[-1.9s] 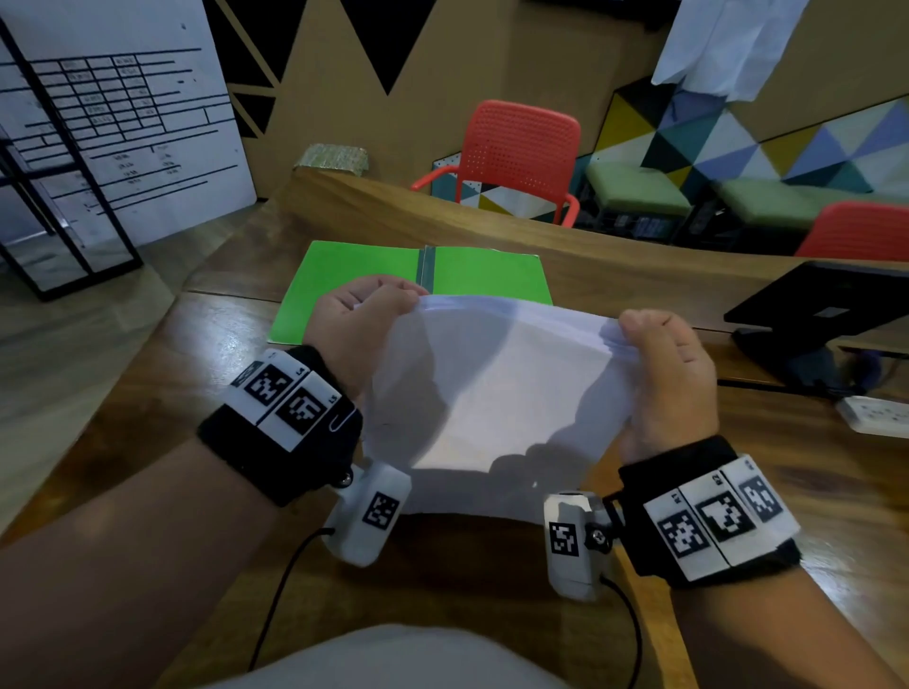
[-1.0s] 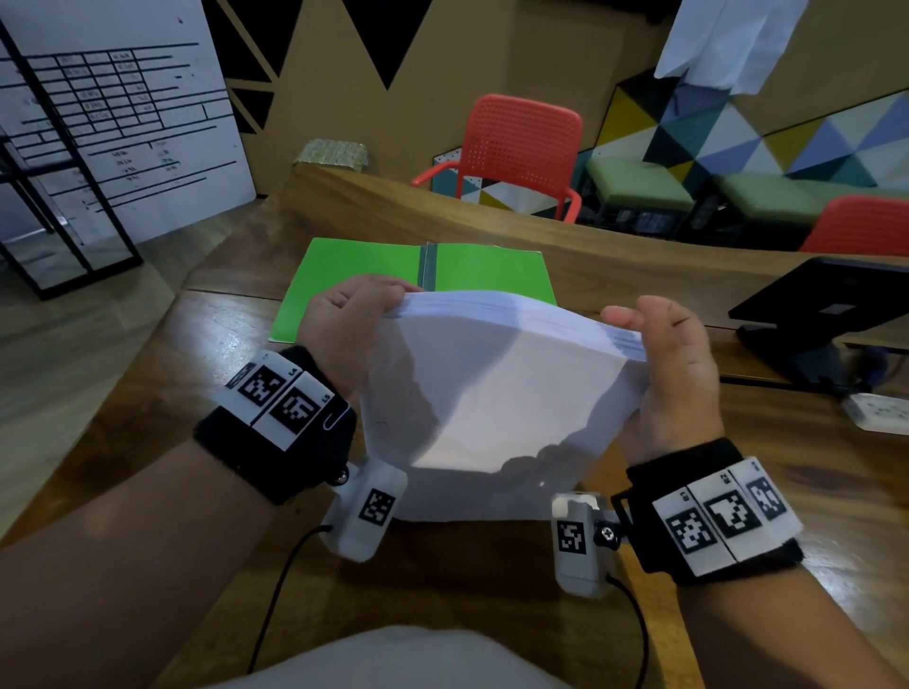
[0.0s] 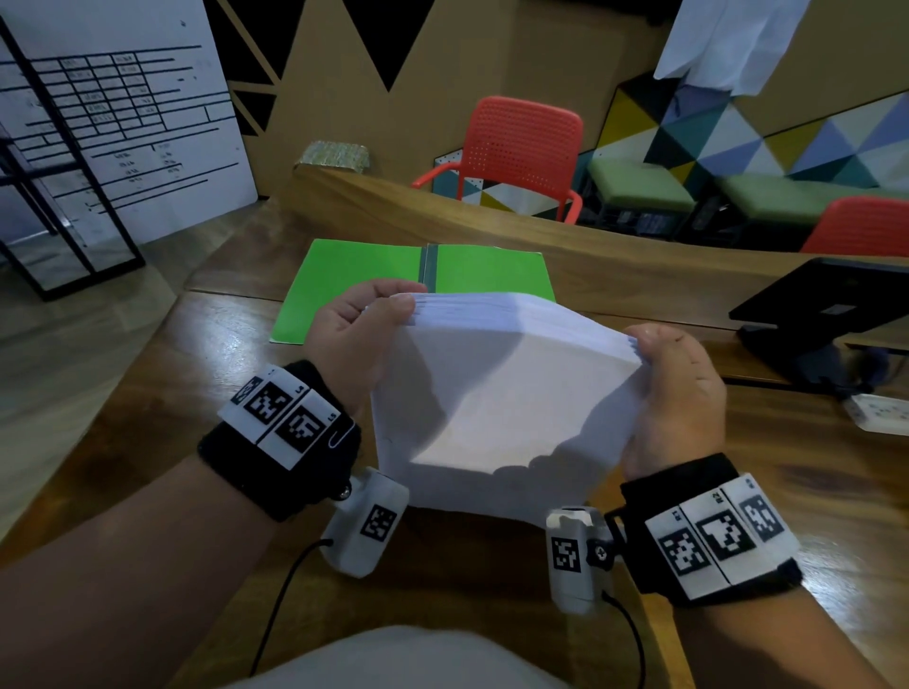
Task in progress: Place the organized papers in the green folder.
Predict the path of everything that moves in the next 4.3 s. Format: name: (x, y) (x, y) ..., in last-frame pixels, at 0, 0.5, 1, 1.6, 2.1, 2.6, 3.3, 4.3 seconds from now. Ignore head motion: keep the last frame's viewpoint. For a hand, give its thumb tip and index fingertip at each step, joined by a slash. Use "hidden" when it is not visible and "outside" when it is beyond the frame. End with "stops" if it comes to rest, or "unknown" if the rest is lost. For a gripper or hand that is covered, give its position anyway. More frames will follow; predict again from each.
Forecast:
stack of white papers: (503, 405) (501, 406) (495, 408) (493, 414) (489, 412) (482, 407) (480, 414) (498, 338)
left hand: (419, 304)/(430, 301) (451, 350)/(429, 330) (389, 313)/(412, 298) (434, 364)/(415, 374) (433, 362)/(414, 371) (432, 362)/(416, 370) (437, 381)/(417, 373) (467, 310)/(453, 282)
right hand: (635, 335)/(630, 337) (571, 374)/(579, 353) (631, 343)/(632, 332) (603, 368)/(606, 326) (530, 468)/(580, 428) (535, 446)/(553, 441) (563, 358)/(598, 353) (552, 310)/(588, 296)

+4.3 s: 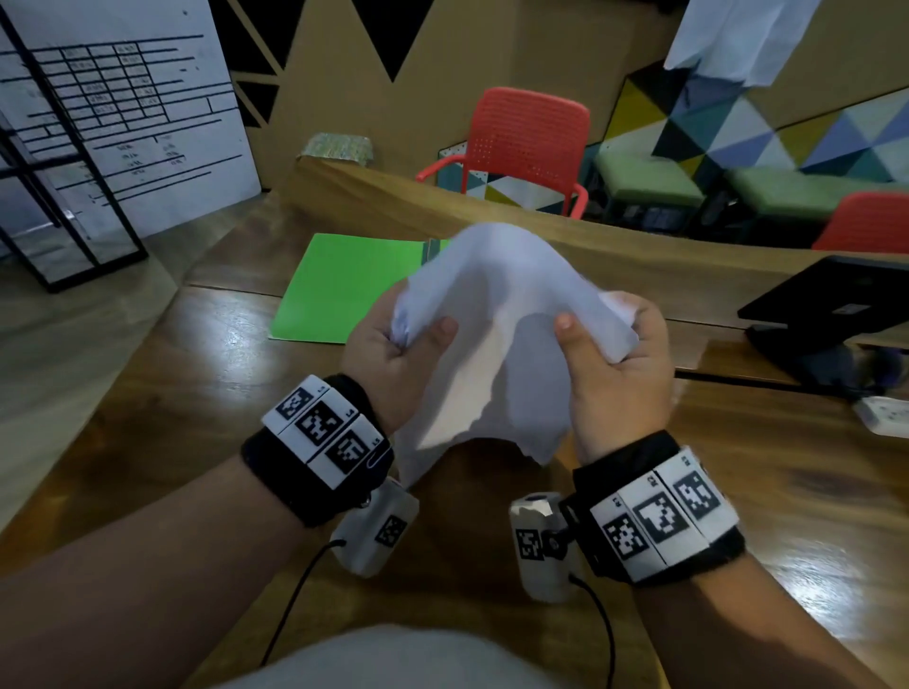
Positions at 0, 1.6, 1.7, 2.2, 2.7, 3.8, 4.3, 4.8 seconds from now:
stack of white papers: (497, 341) (490, 391) (495, 390) (500, 388) (486, 388) (488, 401) (480, 406) (481, 403)
left hand: (466, 312)/(451, 282) (435, 361)/(415, 371) (433, 355)/(418, 366) (407, 399)/(392, 382) (397, 354)/(381, 347) (419, 349)/(395, 343) (387, 336)/(373, 340) (371, 332)/(369, 326)
right hand: (554, 312)/(592, 299) (569, 328)/(606, 320) (573, 310)/(657, 285) (564, 331)/(577, 316) (575, 377)/(589, 369) (574, 377)/(612, 371) (598, 371)/(612, 380) (621, 355)/(617, 380)

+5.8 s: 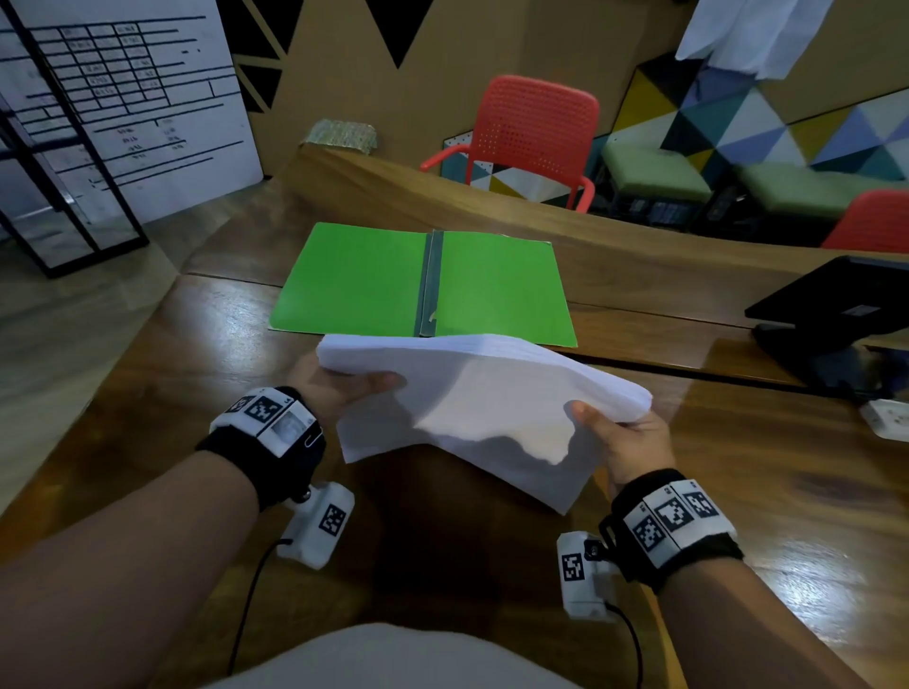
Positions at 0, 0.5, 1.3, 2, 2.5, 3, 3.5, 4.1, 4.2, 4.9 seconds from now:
stack of white papers: (477, 406) (499, 412) (484, 379) (482, 376) (472, 390) (475, 395) (483, 391) (500, 415) (520, 401) (477, 407)
left hand: (399, 376)/(384, 357) (502, 349)/(479, 347) (442, 312)/(437, 293) (443, 314)/(429, 306) (414, 331)/(399, 335) (409, 297)/(421, 293) (431, 345)/(419, 361) (457, 403)/(428, 399) (400, 423)/(384, 396) (369, 345)/(367, 362)
right hand: (570, 411)/(576, 383) (523, 348)/(550, 359) (577, 312)/(579, 324) (547, 342)/(573, 328) (539, 353)/(573, 361) (589, 327)/(607, 323) (551, 346)/(582, 351) (569, 332)/(576, 337) (617, 328)/(619, 323) (609, 383)/(600, 407)

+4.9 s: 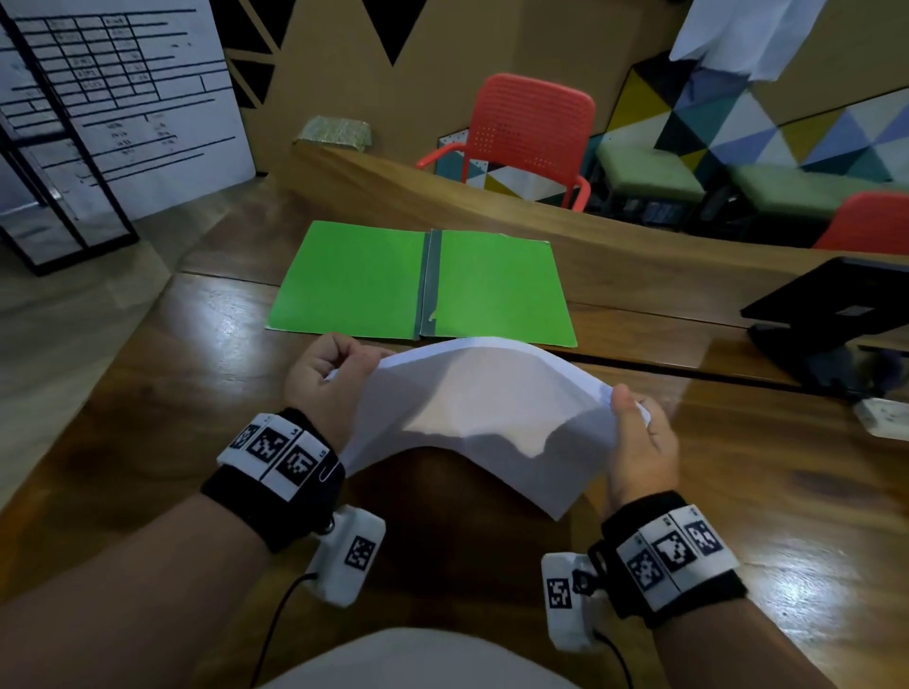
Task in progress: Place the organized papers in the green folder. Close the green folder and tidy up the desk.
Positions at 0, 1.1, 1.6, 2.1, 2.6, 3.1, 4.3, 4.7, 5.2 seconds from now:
stack of white papers: (483, 409) (460, 416) (508, 433) (510, 330) (502, 410) (495, 408) (500, 377) (511, 348) (498, 283)
left hand: (374, 346)/(372, 364) (374, 367)/(326, 324) (506, 376)/(481, 379) (427, 315)/(413, 347) (471, 361)/(440, 283) (428, 346)/(421, 296) (444, 364)/(429, 378) (444, 367)/(430, 370) (392, 273)/(367, 271)
right hand: (614, 384)/(605, 409) (560, 406)/(574, 393) (539, 393)/(565, 414) (598, 320)/(650, 313) (609, 341)/(653, 313) (581, 352)/(638, 319) (550, 374)/(576, 356) (533, 393)/(543, 379) (526, 340)/(528, 326)

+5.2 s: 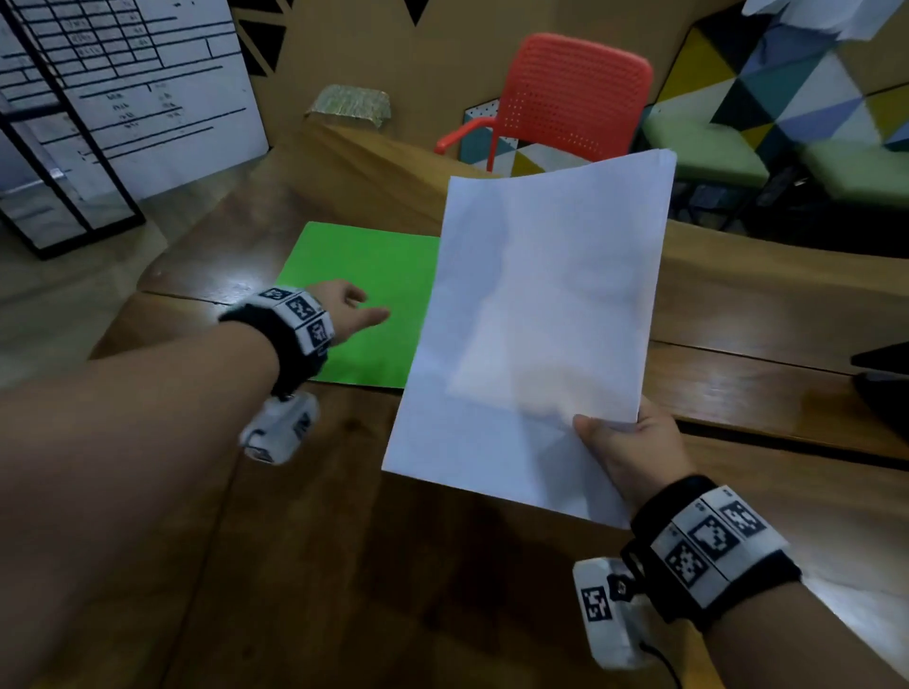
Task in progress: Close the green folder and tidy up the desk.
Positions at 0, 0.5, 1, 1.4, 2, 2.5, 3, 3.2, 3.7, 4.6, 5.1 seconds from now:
stack of white papers: (537, 334) (512, 329) (512, 319) (515, 329) (518, 337) (574, 381) (512, 576) (499, 584) (484, 569) (499, 578) (512, 583)
green folder: (405, 308) (405, 308) (405, 308) (419, 312) (433, 306) (466, 386) (400, 611) (379, 624) (340, 602) (398, 617) (414, 627)
left hand: (395, 310)/(364, 301) (364, 361)/(295, 289) (364, 359)/(301, 293) (379, 342)/(311, 287) (331, 280)/(296, 266) (435, 259)/(442, 240) (427, 515)/(458, 435) (396, 551)/(429, 464) (348, 513)/(376, 413) (433, 568)/(461, 472) (462, 591)/(479, 487)
right hand: (574, 419)/(576, 395) (551, 396)/(549, 373) (545, 390)/(550, 366) (547, 396)/(549, 376) (560, 387)/(561, 370) (631, 436)/(644, 428) (593, 639)/(585, 595) (576, 653)/(573, 617) (565, 647)/(562, 606) (555, 639)/(569, 590) (544, 659)/(563, 605)

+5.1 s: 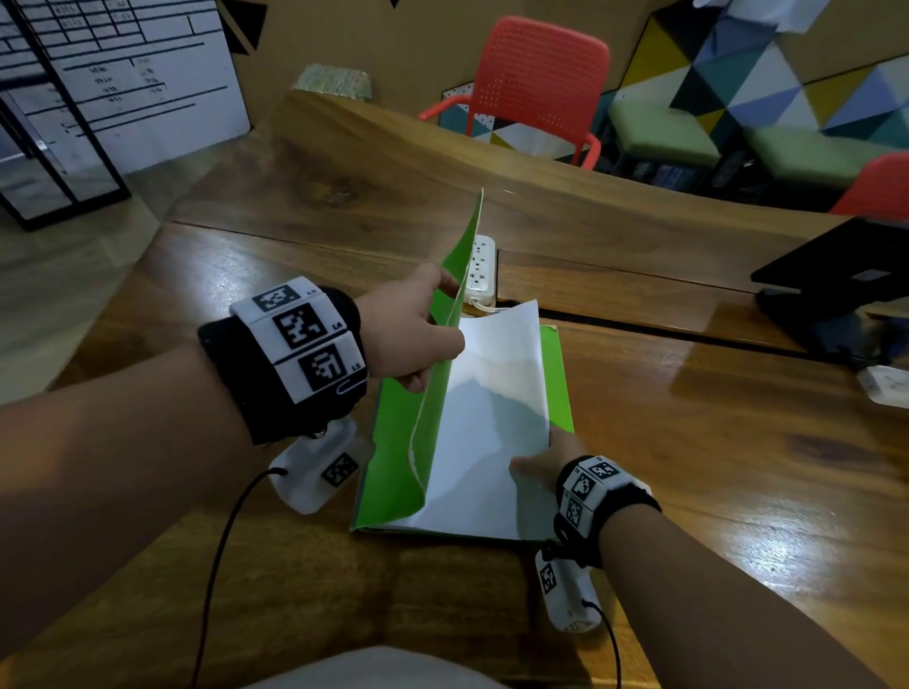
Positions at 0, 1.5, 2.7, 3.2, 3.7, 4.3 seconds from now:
green folder: (416, 405) (487, 422) (354, 357) (371, 289) (378, 287) (382, 268)
left hand: (449, 342)/(459, 294) (398, 423)/(388, 426) (263, 366)/(252, 364) (293, 292)/(289, 292) (327, 377)/(306, 297) (328, 349)/(306, 291)
right hand: (508, 465)/(524, 441) (581, 471)/(583, 474) (442, 395)/(444, 400) (442, 327)/(446, 330) (420, 354)/(443, 333) (425, 337)/(446, 330)

